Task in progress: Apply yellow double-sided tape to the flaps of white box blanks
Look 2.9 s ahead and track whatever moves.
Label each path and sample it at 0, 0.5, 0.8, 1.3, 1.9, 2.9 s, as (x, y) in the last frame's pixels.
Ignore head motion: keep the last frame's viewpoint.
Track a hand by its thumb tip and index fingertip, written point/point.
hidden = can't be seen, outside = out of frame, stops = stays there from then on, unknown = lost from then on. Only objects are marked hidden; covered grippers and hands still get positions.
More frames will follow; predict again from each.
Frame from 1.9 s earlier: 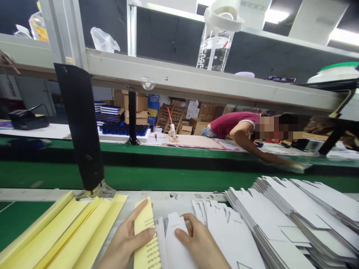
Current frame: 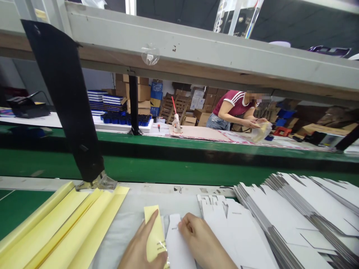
white box blank: (178, 245) (178, 245) (179, 249) (180, 250) (242, 245) (244, 237)
left hand: (157, 252)/(155, 211) (157, 251)/(156, 212) (157, 251)/(156, 212) (163, 241)/(155, 206) (173, 251)/(161, 204) (156, 251)/(155, 211)
right hand: (183, 220)/(184, 233) (184, 222)/(184, 232) (178, 222)/(183, 216) (178, 237)/(181, 221) (227, 209)/(226, 207) (183, 221)/(187, 233)

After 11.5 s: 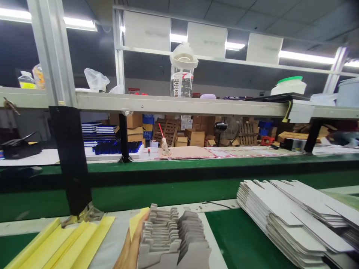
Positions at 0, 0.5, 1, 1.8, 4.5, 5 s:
yellow sticker backing strip: hidden (87, 244) (141, 230) (149, 218) hidden hidden
stack of white box blanks: (171, 241) (164, 252) (171, 248) hidden (172, 248) (172, 248)
right hand: (159, 235)/(157, 210) (178, 244)/(178, 240) (181, 230)/(183, 246) (154, 231)/(159, 218) (178, 221)/(179, 232) (174, 225)/(181, 226)

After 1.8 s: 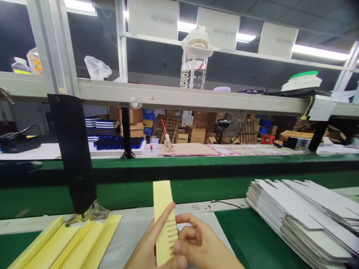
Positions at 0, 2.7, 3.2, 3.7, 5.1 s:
yellow sticker backing strip: (165, 223) hidden hidden (156, 220) hidden
white box blank: hidden (188, 242) (188, 244) (186, 243) (227, 238)
right hand: (172, 239)/(173, 221) (191, 223)/(193, 235) (187, 227)/(193, 228) (194, 244)/(195, 233) (177, 224)/(182, 235)

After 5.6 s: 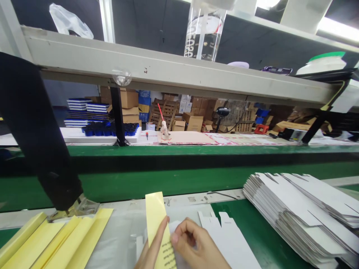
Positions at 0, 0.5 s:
right hand: (173, 232)/(176, 241) (189, 217)/(193, 232)

